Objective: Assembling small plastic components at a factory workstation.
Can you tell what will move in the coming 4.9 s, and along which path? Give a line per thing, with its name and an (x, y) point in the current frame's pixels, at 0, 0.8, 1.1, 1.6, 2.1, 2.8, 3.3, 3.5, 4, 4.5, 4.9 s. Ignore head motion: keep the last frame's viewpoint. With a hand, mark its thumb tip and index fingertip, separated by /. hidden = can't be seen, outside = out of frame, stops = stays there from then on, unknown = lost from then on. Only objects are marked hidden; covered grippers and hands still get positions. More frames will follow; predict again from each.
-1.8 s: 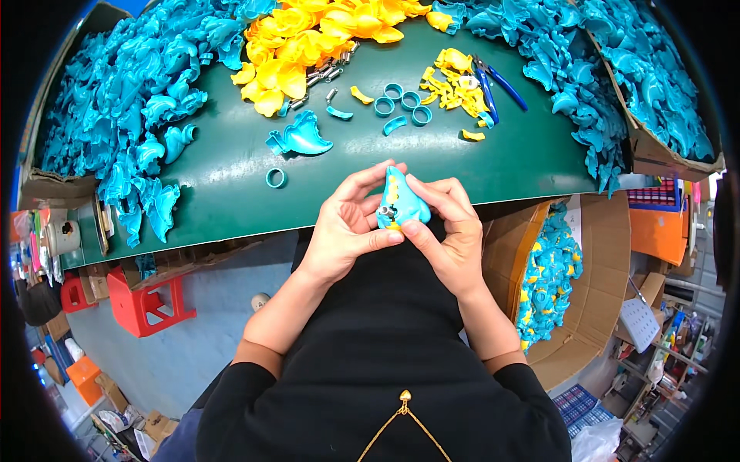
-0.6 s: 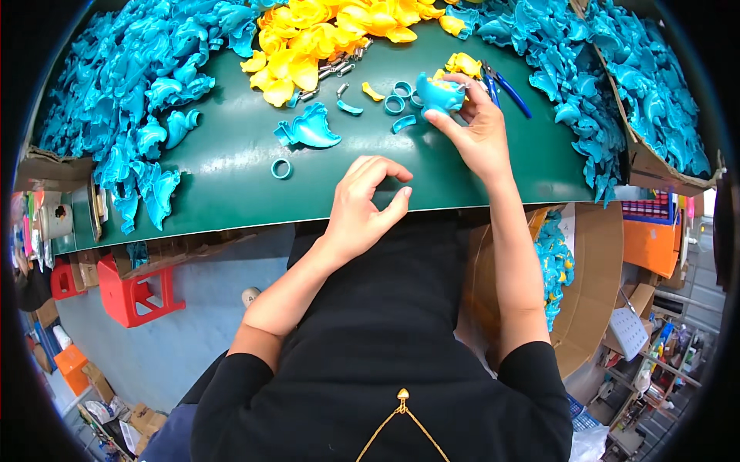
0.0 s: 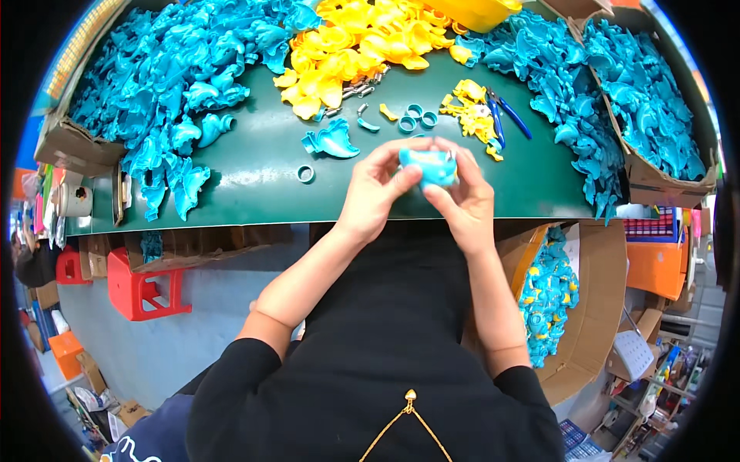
teal plastic shell half: hidden hidden (243, 73) (217, 97) (393, 184) (395, 182) (400, 180) (400, 178) (400, 178) (397, 182) (392, 204)
small yellow toothed insert: hidden hidden hidden hidden hidden (445, 159) (428, 169) (413, 177) (413, 179) (410, 187) (399, 221)
left hand: (420, 172)/(422, 142) (241, 101)/(237, 84) (249, 78)/(240, 75) (204, 114)/(206, 103) (381, 207)/(392, 191) (379, 208)/(394, 189) (395, 205)/(402, 188) (395, 204)/(401, 190) (392, 206)/(405, 189) (381, 206)/(396, 193) (380, 234)/(391, 209)
right hand: (424, 187)/(431, 146) (556, 228)/(556, 226) (398, 142)/(398, 135) (443, 127)/(440, 119) (484, 121)/(485, 115) (442, 169)/(449, 138) (439, 180)/(436, 171) (423, 188)/(420, 176) (423, 192)/(419, 180) (415, 149)/(401, 135) (397, 151)/(401, 144)

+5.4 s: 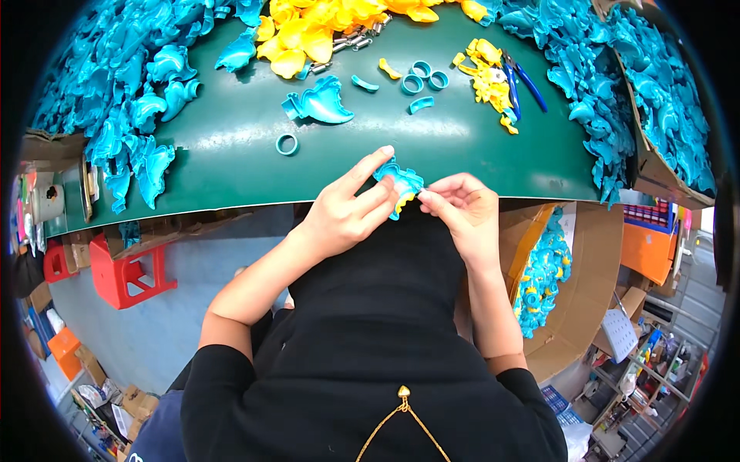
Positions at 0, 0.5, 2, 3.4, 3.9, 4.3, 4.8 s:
teal plastic shell half: (401, 184) (402, 182) (385, 164) (413, 203) (411, 180) (404, 180) (405, 184)
teal plastic shell cover: hidden hidden hidden hidden (459, 171) (456, 173) (432, 183)
small yellow toothed insert: (404, 202) (405, 201) (402, 199) (429, 185) (402, 159) (398, 163) (411, 171)
small metal pin: (423, 192) (425, 191) hidden (414, 158) (373, 161) (388, 187) (402, 194)
curved yellow plastic piece: hidden hidden (398, 166) (390, 187) (395, 196) (410, 202) (410, 208)
left hand: (383, 200)/(391, 191) (383, 204)/(397, 189) (385, 198)/(394, 189) (372, 173)/(410, 163) (378, 188)/(406, 144) (404, 213)/(399, 134) (416, 222)/(408, 136)
right hand: (420, 196)/(427, 186) (365, 81)/(355, 70) (409, 172)/(420, 167) (530, 79)/(527, 66) (457, 163)/(445, 154) (439, 194)/(457, 149) (416, 204)/(433, 157)

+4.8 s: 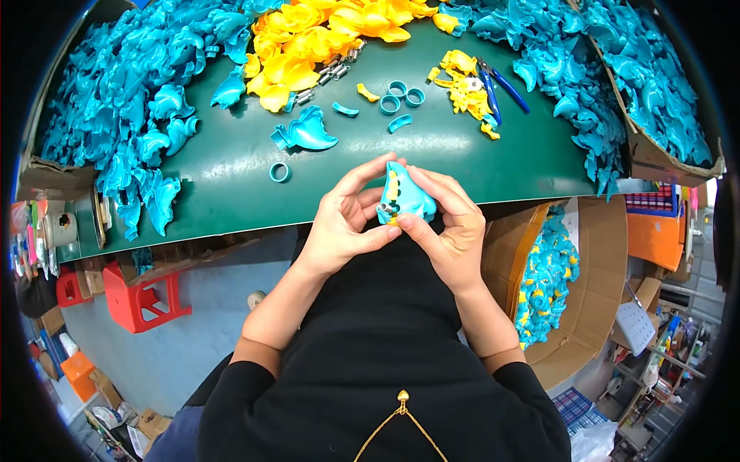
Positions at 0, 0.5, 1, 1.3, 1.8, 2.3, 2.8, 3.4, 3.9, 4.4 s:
teal plastic shell half: (387, 199) (395, 218) (387, 205) (440, 80) (464, 90) hidden hidden hidden hidden hidden
teal plastic shell half: (228, 89) (228, 89) (228, 89) (228, 89) (228, 89) (233, 87) (347, 188) (369, 214) stops
teal plastic shell cover: (413, 195) (396, 186) (389, 215) (440, 75) (462, 87) hidden hidden hidden hidden hidden
small yellow toothed insert: (392, 186) (387, 197) (382, 208) hidden hidden hidden hidden hidden hidden hidden
small metal pin: (385, 208) (358, 189) (409, 207) hidden hidden hidden hidden hidden hidden hidden
small metal pin: hidden hidden hidden hidden hidden hidden (314, 89) (386, 206) (387, 215) (389, 213)
curved yellow plastic piece: (394, 221) (398, 205) hidden hidden hidden hidden hidden hidden hidden hidden
left hand: (400, 233)/(388, 153) (380, 217)/(386, 165) (382, 227)/(378, 189) (388, 201)/(384, 175) (311, 149)/(311, 137) (238, 97)/(224, 82) (335, 218)/(348, 202) (365, 231)/(358, 229) (364, 226)/(351, 233) (359, 231)/(358, 226)
right hand: (400, 216)/(411, 171) (389, 250)/(403, 173) (395, 233)/(392, 173) (428, 91)/(440, 62) (445, 103)/(458, 76) (483, 151)/(480, 145) (325, 90)/(323, 80) (390, 206)/(388, 201) (390, 219)/(390, 214) (398, 203)/(401, 211)

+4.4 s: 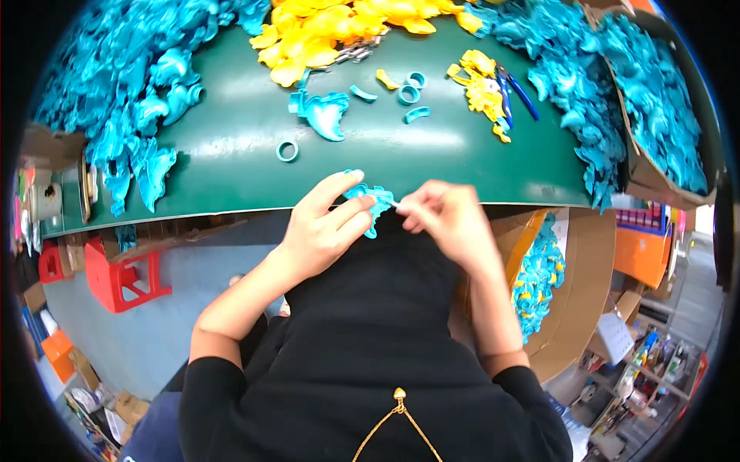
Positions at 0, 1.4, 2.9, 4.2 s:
teal plastic shell half: (372, 204) (389, 167) (386, 170) (420, 224)
small yellow toothed insert: hidden (399, 164) (398, 192) (434, 210)
small metal pin: (395, 204) (390, 144) hidden (421, 181)
curved yellow plastic piece: hidden hidden (404, 154) (394, 207)
left hand: (362, 221)/(363, 215) (384, 194)/(392, 181) (379, 198)/(390, 179) (379, 190)/(419, 192)
right hand: (406, 195)/(408, 203) (410, 178)/(408, 168) (402, 151)/(405, 135) (523, 86)/(522, 78)

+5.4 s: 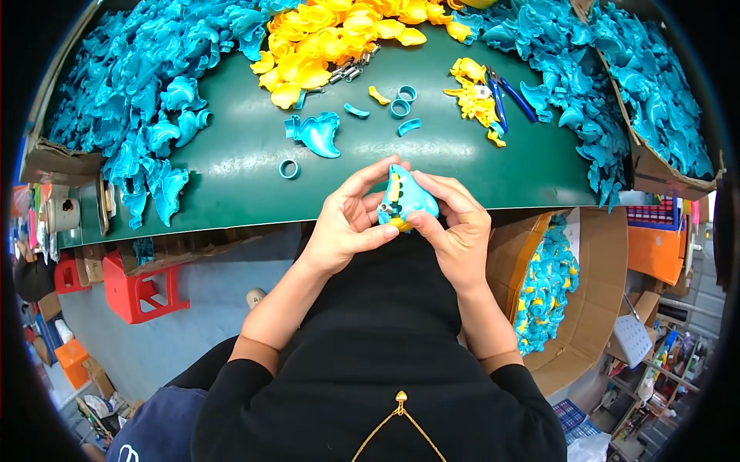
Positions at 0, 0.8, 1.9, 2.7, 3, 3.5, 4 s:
teal plastic shell half: (388, 201) (398, 210) (408, 75) hidden hidden hidden hidden
teal plastic shell half: (191, 125) (191, 125) (191, 125) (213, 115) (230, 124) (387, 178) (394, 186)
teal plastic shell cover: (414, 198) (403, 176) (406, 71) hidden hidden hidden hidden
small metal pin: (385, 208) (367, 176) hidden hidden hidden hidden hidden
curved yellow plastic piece: (399, 224) (401, 194) hidden hidden hidden hidden hidden
left hand: (399, 233)/(393, 156) (369, 191)/(377, 167) (397, 196)/(394, 188) (208, 129)/(194, 100) (237, 143)/(221, 121) (385, 213)/(389, 185) (353, 215)/(388, 187)
right hand: (403, 215)/(414, 175) (404, 223)/(420, 179) (397, 89)/(411, 58) (454, 133)/(454, 129) (422, 115)/(421, 108) (485, 93)/(486, 91) (451, 147)/(458, 136)

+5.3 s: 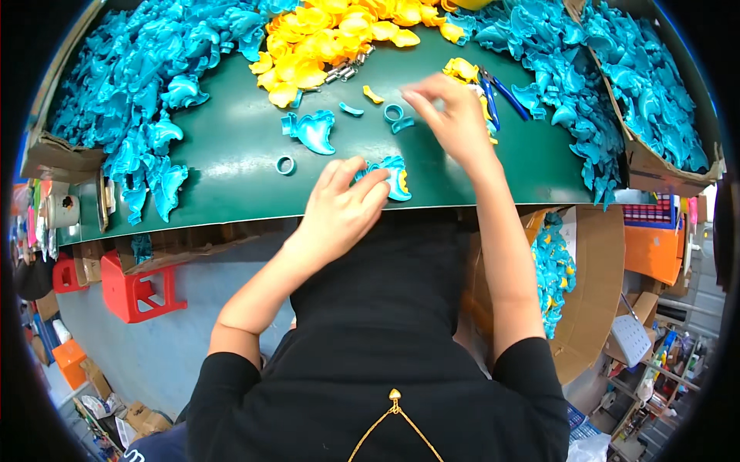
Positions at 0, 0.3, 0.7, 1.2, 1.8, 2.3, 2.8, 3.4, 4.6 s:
teal plastic shell half: (390, 178) (387, 184) (382, 192) (384, 194) (385, 195) (378, 195) (381, 194) (388, 178) (421, 227)
small yellow toothed insert: (404, 181) (396, 196) (391, 210) (392, 212) (393, 213) (389, 211) (385, 211) (394, 201) (429, 217)
small metal pin: hidden (349, 71) (408, 186) (408, 193) (409, 195) (404, 197) (403, 198) (413, 192) (414, 191)
curved yellow plastic piece: hidden hidden hidden hidden hidden hidden hidden (405, 165) (391, 218)
left hand: (376, 202)/(382, 188) (380, 203)/(385, 191) (374, 210)/(378, 202) (374, 211)/(379, 204) (374, 214)/(381, 203) (370, 215)/(379, 200) (368, 214)/(378, 202) (377, 206)/(386, 188) (384, 191)/(420, 202)
right hand: (404, 100)/(406, 96) (360, 77)/(361, 71) (413, 190)/(411, 182) (413, 191)/(422, 183) (414, 192)/(422, 190) (404, 195)/(406, 200) (455, 85)/(459, 82) (409, 167)/(410, 159) (518, 113)/(516, 101)

